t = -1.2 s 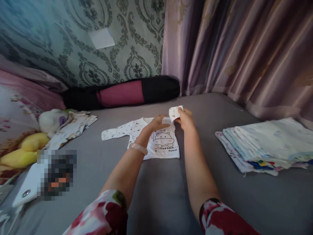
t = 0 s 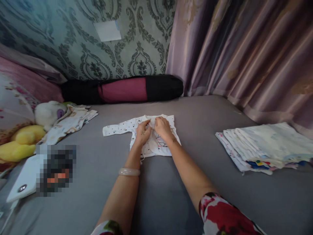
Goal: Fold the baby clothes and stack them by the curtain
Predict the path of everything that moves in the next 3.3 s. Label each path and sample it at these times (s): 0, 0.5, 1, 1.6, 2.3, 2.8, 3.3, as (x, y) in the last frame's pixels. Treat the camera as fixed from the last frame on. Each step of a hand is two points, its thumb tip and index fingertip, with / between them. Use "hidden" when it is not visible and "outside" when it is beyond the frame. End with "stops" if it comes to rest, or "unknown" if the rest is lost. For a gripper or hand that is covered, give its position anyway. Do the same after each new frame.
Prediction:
left hand: (149, 127)/(151, 120) (151, 126)/(151, 123) (151, 127)/(151, 124) (176, 142)/(174, 135) (162, 131)/(161, 125) (161, 132)/(156, 124) (143, 130)/(144, 125)
right hand: (157, 121)/(154, 121) (157, 123)/(162, 118) (171, 117)/(169, 117) (175, 130)/(177, 132) (164, 122)/(165, 117) (162, 122)/(167, 116) (146, 127)/(148, 120)

